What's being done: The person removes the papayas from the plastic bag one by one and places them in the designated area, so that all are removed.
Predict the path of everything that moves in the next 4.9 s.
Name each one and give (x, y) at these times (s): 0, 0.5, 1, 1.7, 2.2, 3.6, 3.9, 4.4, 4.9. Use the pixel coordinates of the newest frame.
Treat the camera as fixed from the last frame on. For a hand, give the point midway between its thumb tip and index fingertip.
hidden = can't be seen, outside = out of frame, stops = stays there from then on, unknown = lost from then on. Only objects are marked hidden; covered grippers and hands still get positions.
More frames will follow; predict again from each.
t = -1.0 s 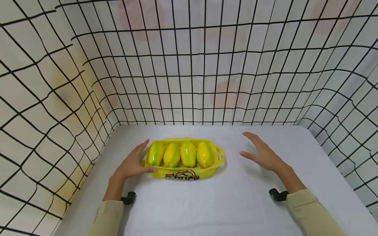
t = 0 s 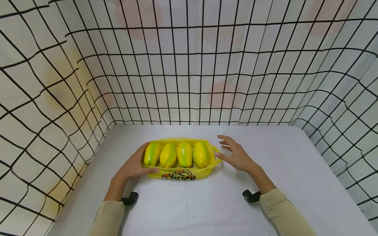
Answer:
right hand: (218, 145) (210, 147) (205, 151) stops

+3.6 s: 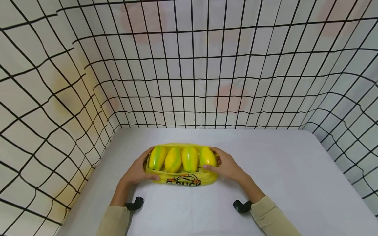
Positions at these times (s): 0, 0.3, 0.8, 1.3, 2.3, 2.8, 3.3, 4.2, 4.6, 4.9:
yellow-green papaya: (208, 159) (207, 160) (207, 160) (206, 160) (218, 154) (230, 153) (236, 157) (236, 161) stops
right hand: (209, 156) (208, 156) (208, 156) (208, 156) (219, 151) (232, 149) (237, 153) (238, 158) stops

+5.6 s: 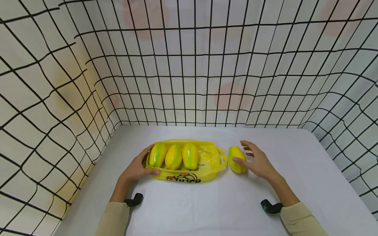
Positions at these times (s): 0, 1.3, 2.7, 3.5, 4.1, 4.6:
right hand: (239, 149) (223, 145) (200, 149) (193, 152) (191, 152) (194, 150)

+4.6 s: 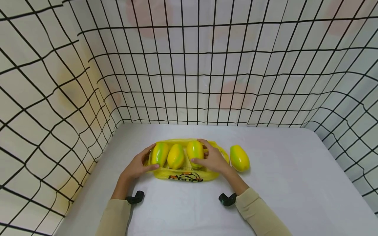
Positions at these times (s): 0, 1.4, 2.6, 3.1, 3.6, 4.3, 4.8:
yellow-green papaya: (196, 154) (206, 151) (226, 147) (235, 147) (244, 148) (255, 149) (260, 152)
right hand: (197, 149) (208, 146) (228, 142) (237, 142) (247, 142) (257, 142) (262, 146)

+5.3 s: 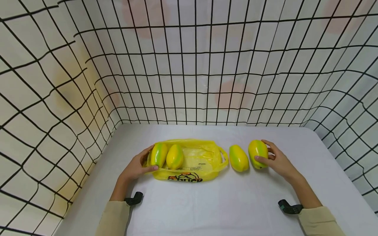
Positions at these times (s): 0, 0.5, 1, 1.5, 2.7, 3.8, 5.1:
right hand: (260, 148) (256, 151) (256, 150) (257, 150) (265, 143) (256, 139) (228, 140)

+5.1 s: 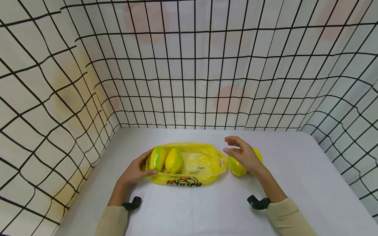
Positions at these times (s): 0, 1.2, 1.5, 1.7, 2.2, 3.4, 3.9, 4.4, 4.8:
right hand: (227, 143) (204, 147) (200, 148) (197, 149) (189, 152) (180, 154) (176, 156) (177, 156) (179, 155)

